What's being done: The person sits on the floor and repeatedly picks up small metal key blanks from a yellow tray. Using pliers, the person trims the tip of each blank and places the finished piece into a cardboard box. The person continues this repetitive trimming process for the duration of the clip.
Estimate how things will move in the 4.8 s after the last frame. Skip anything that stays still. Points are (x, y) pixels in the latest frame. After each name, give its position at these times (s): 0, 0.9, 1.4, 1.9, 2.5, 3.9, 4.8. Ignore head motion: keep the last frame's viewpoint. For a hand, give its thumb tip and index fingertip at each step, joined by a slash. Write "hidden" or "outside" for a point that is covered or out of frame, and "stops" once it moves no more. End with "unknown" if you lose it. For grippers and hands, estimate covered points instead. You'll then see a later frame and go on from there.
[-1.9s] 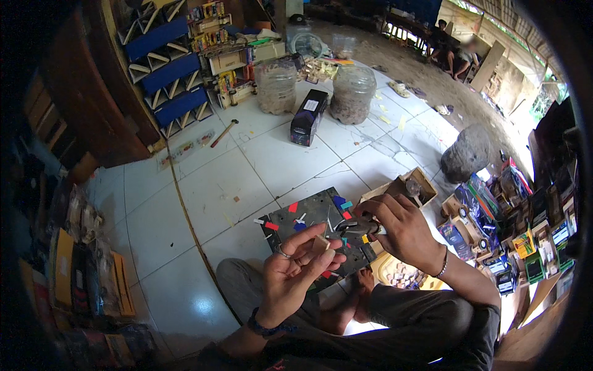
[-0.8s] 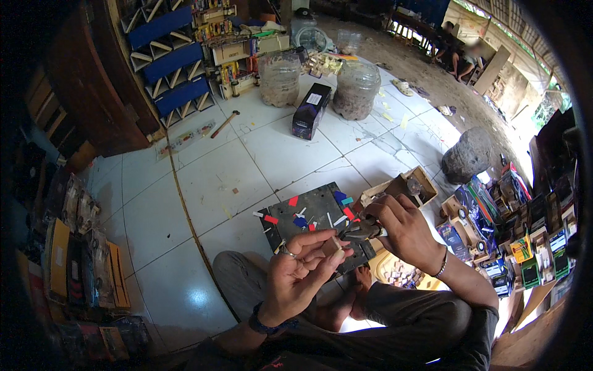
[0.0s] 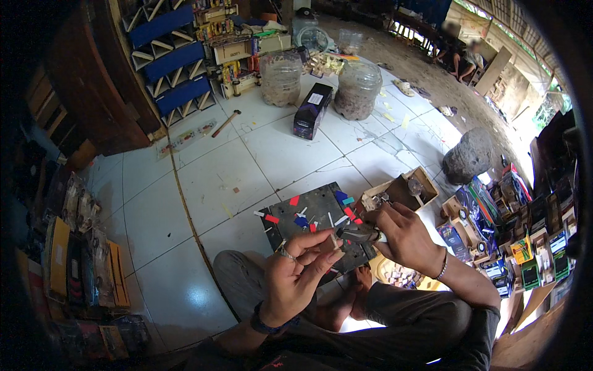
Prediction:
metal pliers with white taped handles: (370, 235) (377, 251) (375, 246) (378, 232) (378, 225) (372, 244) (370, 231)
small tan blank with metal tip: (331, 243) (338, 254) (335, 251) (331, 248) (334, 242) (337, 242) (344, 248)
left hand: (330, 256)/(326, 232) (340, 265)/(340, 240) (341, 263)/(344, 234) (335, 258)/(339, 237) (335, 252)/(340, 235) (332, 246)/(331, 240) (343, 259)/(339, 239)
right hand: (371, 246)/(369, 218) (370, 270)/(369, 246) (373, 258)/(372, 233) (382, 241)/(379, 218) (380, 234)/(382, 212) (363, 264)/(368, 255) (355, 249)/(353, 236)

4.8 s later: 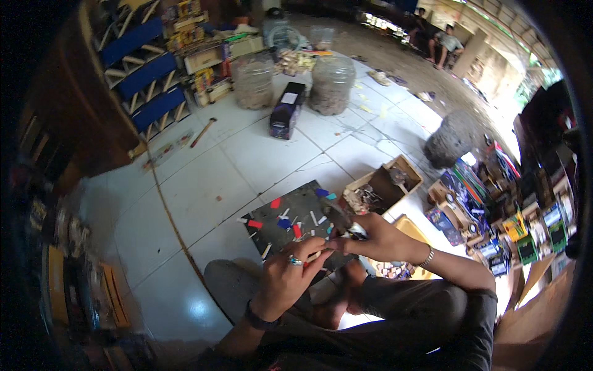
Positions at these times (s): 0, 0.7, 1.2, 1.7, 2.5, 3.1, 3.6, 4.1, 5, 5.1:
metal pliers with white taped handles: (352, 226) (431, 188) (402, 264) (404, 258) (402, 244) (398, 221) (348, 207) (358, 210) (352, 225) (352, 225)
small tan blank with metal tip: hidden hidden hidden hidden hidden hidden (308, 229) (288, 229) (305, 246) (305, 246)
left hand: (327, 258)/(320, 239) (318, 273)/(312, 242) (312, 289)/(305, 262) (317, 287)/(310, 260) (323, 286)/(314, 261) (334, 275)/(331, 249) (310, 241)/(302, 212) (288, 235)/(281, 222) (308, 256)/(288, 247) (308, 257)/(289, 248)
right hand: (338, 247)/(336, 233) (420, 187)/(427, 191) (400, 268)/(405, 268) (397, 263)/(396, 260) (395, 258)/(398, 255) (394, 239)/(391, 238) (334, 229)/(333, 217) (362, 223)/(349, 193) (360, 224)/(340, 199) (360, 225)/(341, 199)

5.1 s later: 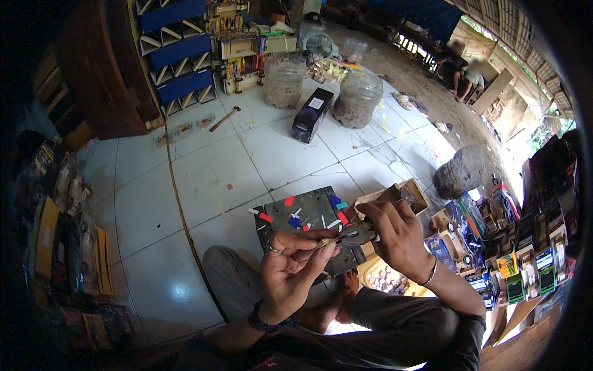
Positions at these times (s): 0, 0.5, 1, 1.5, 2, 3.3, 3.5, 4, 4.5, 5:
left hand: (326, 254)/(311, 242) (327, 256)/(313, 244) (331, 258)/(327, 237) (330, 258)/(328, 240) (325, 256)/(326, 240) (327, 246)/(330, 234) stops
right hand: (373, 234)/(362, 206) (372, 233)/(363, 207) (368, 238)/(366, 215) (366, 242)/(366, 218) (363, 249)/(363, 225) (368, 241)/(363, 211) (367, 241)/(363, 210) (368, 242)/(362, 211) (366, 244)/(364, 213) (365, 252)/(365, 224)

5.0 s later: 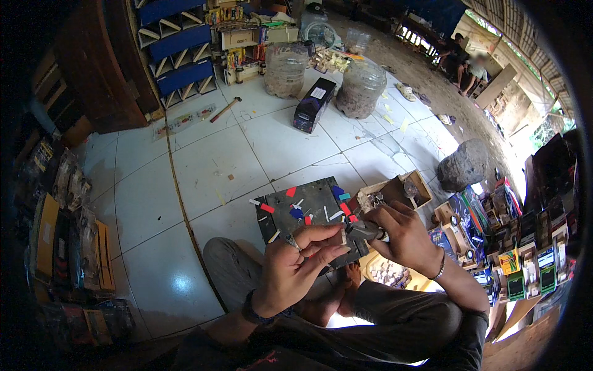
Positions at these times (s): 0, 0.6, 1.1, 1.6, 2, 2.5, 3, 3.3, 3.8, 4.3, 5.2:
metal pliers with white taped handles: (374, 233) (376, 243) (376, 249) (375, 244) (371, 228) (372, 222) (372, 221) (370, 224) (371, 239) (373, 247) (364, 228)
left hand: (333, 251)/(336, 229) (330, 253)/(336, 231) (335, 257)/(338, 235) (336, 261)/(340, 235) (328, 248)/(333, 233) (331, 248)/(335, 231) (333, 247)/(334, 231) (332, 243)/(332, 229) (329, 238)/(330, 229) (332, 245)/(331, 230) (332, 251)/(336, 244)
right hand: (368, 245)/(369, 216) (365, 257)/(363, 234) (365, 267)/(360, 247) (366, 259)/(365, 232) (375, 235)/(366, 209) (382, 223)/(372, 202) (378, 227)/(374, 205) (370, 233)/(371, 211) (360, 256)/(360, 237) (359, 264)/(359, 252) (349, 242)/(353, 242)

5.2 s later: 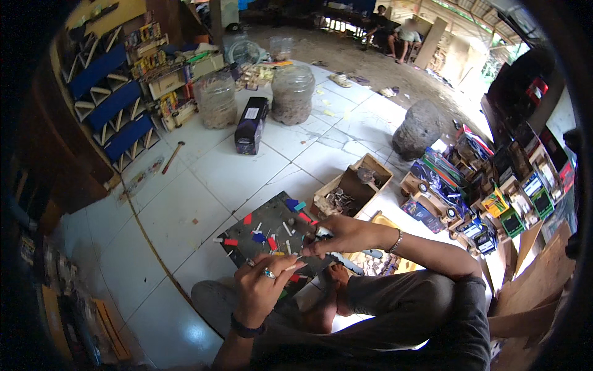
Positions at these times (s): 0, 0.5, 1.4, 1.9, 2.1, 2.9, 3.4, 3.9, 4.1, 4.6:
metal pliers with white taped handles: (319, 234) (355, 179) (394, 251) (385, 260) (376, 258) (302, 236) (315, 265) (299, 257) (302, 215) (310, 225)
small tan blank with metal tip: hidden hidden hidden hidden hidden (288, 257) (250, 243) (250, 237) (250, 241) (268, 253)
left hand: (295, 266)/(292, 259) (299, 268)/(292, 243) (296, 290)/(294, 268) (302, 290)/(299, 269) (303, 291)/(299, 268) (297, 261)/(284, 237) (258, 245)/(252, 226) (248, 240)/(248, 230) (249, 245)/(247, 228) (261, 260)/(264, 240)
right hand: (306, 253)/(314, 250) (346, 189)/(351, 184) (390, 259)/(395, 258) (378, 263)/(386, 260) (380, 265)/(388, 261) (284, 248)/(294, 247) (298, 263)/(300, 268) (293, 269)/(298, 270) (311, 235)/(299, 207) (324, 229)/(303, 200)

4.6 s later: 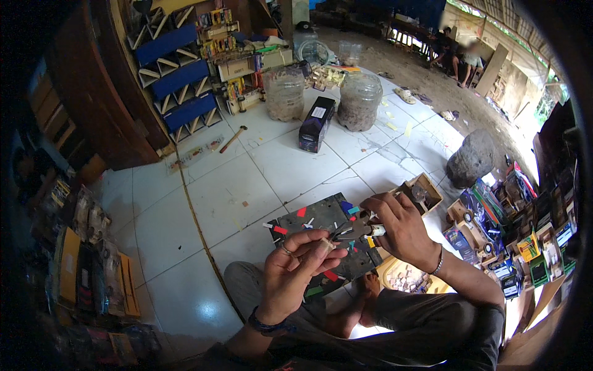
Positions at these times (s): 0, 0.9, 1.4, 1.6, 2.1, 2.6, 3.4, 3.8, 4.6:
metal pliers with white taped handles: (365, 228) (367, 232) (368, 232) (367, 233) (372, 238) (378, 252) (378, 253) (380, 238) (377, 230)
small tan blank with metal tip: (326, 245) (333, 248) (333, 248) (329, 247) (328, 247) (330, 258) (328, 266) (325, 262) (323, 253)
left hand: (319, 249)/(324, 232) (324, 250)/(330, 233) (325, 250)/(331, 233) (334, 258)/(331, 231) (331, 260)/(328, 234) (330, 270)/(335, 245) (327, 282)/(335, 255) (326, 275)/(333, 250) (325, 264)/(330, 242)
right hand: (376, 234)/(365, 203) (377, 238)/(363, 207) (377, 239)/(363, 208) (377, 240)/(364, 209) (374, 247)/(368, 219) (375, 271)/(370, 245) (383, 263)/(370, 239) (383, 249)/(373, 224) (383, 242)/(372, 214)

